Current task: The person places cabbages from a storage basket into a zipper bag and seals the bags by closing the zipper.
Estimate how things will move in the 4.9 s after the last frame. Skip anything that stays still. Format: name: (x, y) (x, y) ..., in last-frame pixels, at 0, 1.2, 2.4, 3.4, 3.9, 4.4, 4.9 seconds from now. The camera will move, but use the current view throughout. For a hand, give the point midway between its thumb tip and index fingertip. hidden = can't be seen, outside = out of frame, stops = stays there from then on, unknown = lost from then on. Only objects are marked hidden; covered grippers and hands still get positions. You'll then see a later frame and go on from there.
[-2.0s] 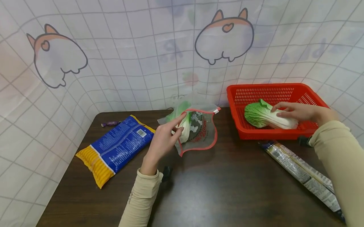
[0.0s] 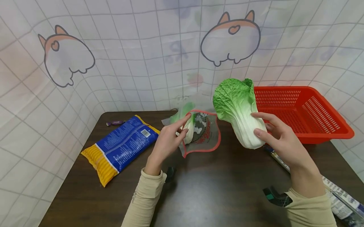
large napa cabbage: (240, 113) (215, 135) (213, 136) (209, 130) (209, 130) (208, 137) (206, 126)
clear Toy Story bag with red zipper: (198, 127) (185, 126) (196, 121) stops
right hand: (251, 123) (231, 144) (219, 137) (215, 132) (213, 135) (213, 142) (212, 133)

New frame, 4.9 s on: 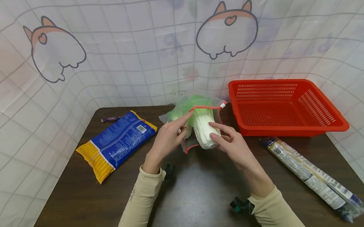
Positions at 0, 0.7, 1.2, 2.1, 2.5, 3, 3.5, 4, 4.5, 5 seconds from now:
large napa cabbage: (202, 122) (196, 111) (202, 124) (202, 124) (202, 117) (203, 106) (204, 115) (217, 115) (215, 121) (212, 122)
clear Toy Story bag with red zipper: (195, 117) (193, 114) (192, 120) (196, 125) (198, 121) (199, 106) (196, 113) (201, 110) (197, 114) (195, 116)
small napa cabbage: (180, 117) (180, 117) (180, 117) (180, 117) (189, 127) (189, 119) (182, 128) (187, 124) (181, 126) (179, 128)
left hand: (189, 119) (190, 117) (190, 119) (188, 118) (185, 119) (178, 126) (164, 86) (167, 89) (158, 89) (156, 91)
right hand: (208, 129) (197, 123) (221, 116) (216, 121) (217, 96) (222, 82) (233, 81) (242, 86) (241, 91) (240, 91)

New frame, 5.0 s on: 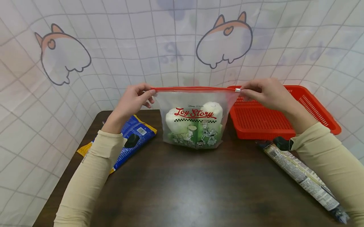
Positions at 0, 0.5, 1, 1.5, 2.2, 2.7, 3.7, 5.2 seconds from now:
small napa cabbage: (179, 125) (182, 125) (182, 125) (182, 125) (184, 132) (186, 136) (186, 136) (182, 132)
left hand: (157, 94) (163, 95) (158, 94) (161, 93) (222, 88) (224, 91) (229, 96) (214, 99)
right hand: (237, 95) (237, 94) (238, 93) (236, 91) (234, 92) (233, 94) (231, 97) (232, 102)

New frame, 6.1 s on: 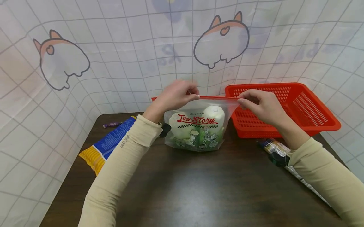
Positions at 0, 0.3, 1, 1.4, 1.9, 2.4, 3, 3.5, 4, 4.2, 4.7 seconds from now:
left hand: (198, 99) (192, 100) (189, 101) (179, 99) (171, 100) (170, 99) (166, 97) (162, 95) (163, 96) (165, 97) (167, 104)
right hand: (235, 102) (234, 102) (237, 101) (237, 100) (235, 99) (236, 99) (237, 97) (240, 95) (243, 97) (245, 99) (240, 106)

